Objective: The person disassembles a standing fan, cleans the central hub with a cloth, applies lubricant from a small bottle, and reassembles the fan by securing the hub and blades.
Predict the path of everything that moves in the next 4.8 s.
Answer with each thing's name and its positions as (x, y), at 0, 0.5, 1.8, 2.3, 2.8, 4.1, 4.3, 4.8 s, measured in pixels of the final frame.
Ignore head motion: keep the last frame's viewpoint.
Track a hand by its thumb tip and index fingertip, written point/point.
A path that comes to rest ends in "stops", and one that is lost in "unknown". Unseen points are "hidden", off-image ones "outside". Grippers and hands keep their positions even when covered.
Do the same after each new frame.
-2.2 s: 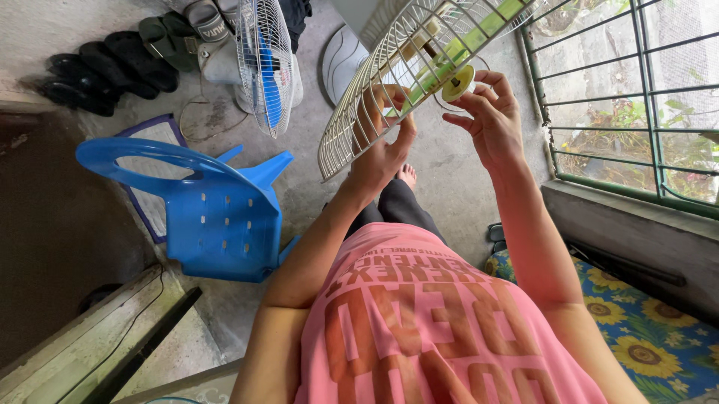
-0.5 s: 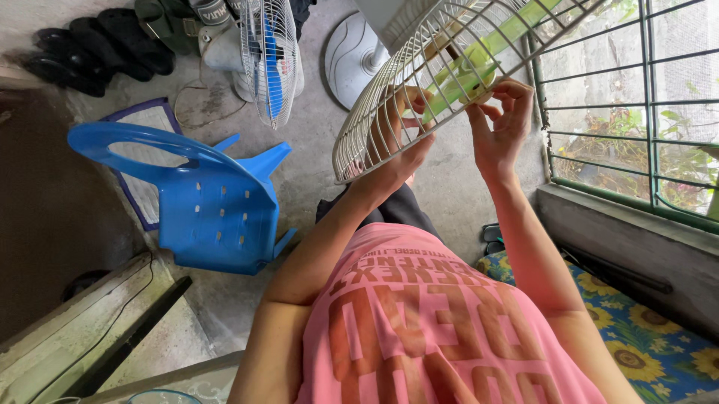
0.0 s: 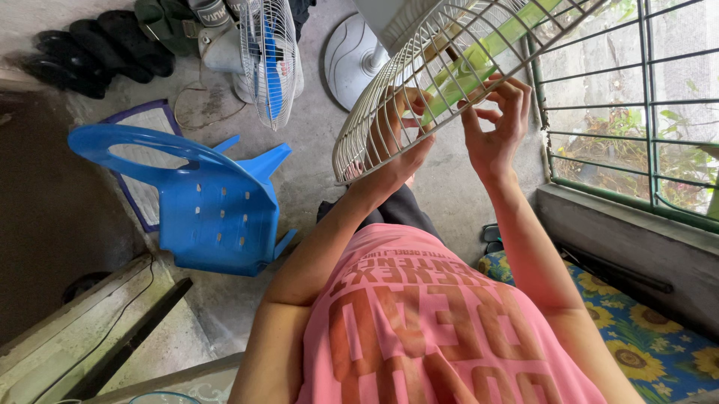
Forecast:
left hand: (435, 125)/(428, 99) (435, 134)/(431, 101) (431, 126)/(426, 99) (428, 122)/(424, 99) (427, 125)/(422, 100) (426, 128)/(417, 106) (426, 133)/(420, 107) (423, 126)/(413, 102)

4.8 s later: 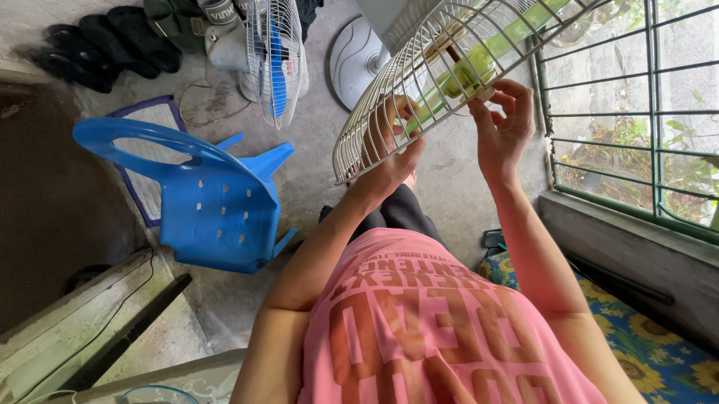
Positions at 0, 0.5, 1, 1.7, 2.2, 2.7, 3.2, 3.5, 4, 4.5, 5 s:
white round blade lock cap: (481, 91) (479, 90) (481, 92) (490, 93) (493, 93) (491, 93) (489, 90) (488, 91) (485, 91) (486, 93) (495, 96)
left hand: (421, 131)/(412, 107) (424, 135)/(417, 111) (423, 134)/(416, 110) (426, 135)/(418, 115) (427, 150)/(418, 111) (426, 139)/(421, 110) (427, 139)/(421, 116) (424, 138)/(418, 119) (422, 137)/(415, 117) (424, 139)/(418, 118) (423, 152)/(419, 116)
right hand: (474, 101)/(494, 85) (468, 100)/(491, 83) (471, 106)/(496, 88) (484, 101)/(506, 88) (481, 104)/(502, 90) (492, 100)/(505, 89) (484, 100)/(501, 89) (479, 102)/(500, 87) (483, 101)/(502, 85) (478, 105)/(502, 89) (480, 108)/(504, 93)

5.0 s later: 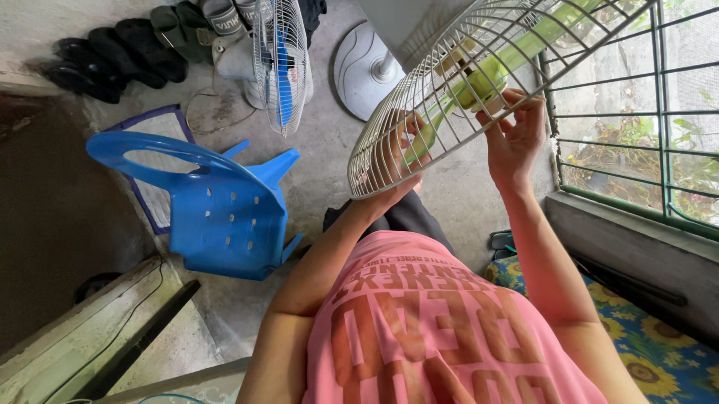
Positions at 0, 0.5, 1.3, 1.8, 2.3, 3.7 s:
white round blade lock cap: (494, 102) (497, 106) (462, 66) (449, 63) (453, 55) (451, 68)
green fan blade: (481, 81) (486, 86) (455, 59) stops
left hand: (425, 157)/(420, 122) (435, 153)/(429, 135) (422, 121)/(411, 106) (440, 81)/(432, 71) (444, 82)/(439, 61) (453, 107)/(430, 75)
right hand: (480, 114)/(504, 99) (487, 115)/(510, 97) (452, 83)/(483, 56) (475, 87)/(472, 56) (478, 88)/(474, 50) (443, 84)/(463, 66)

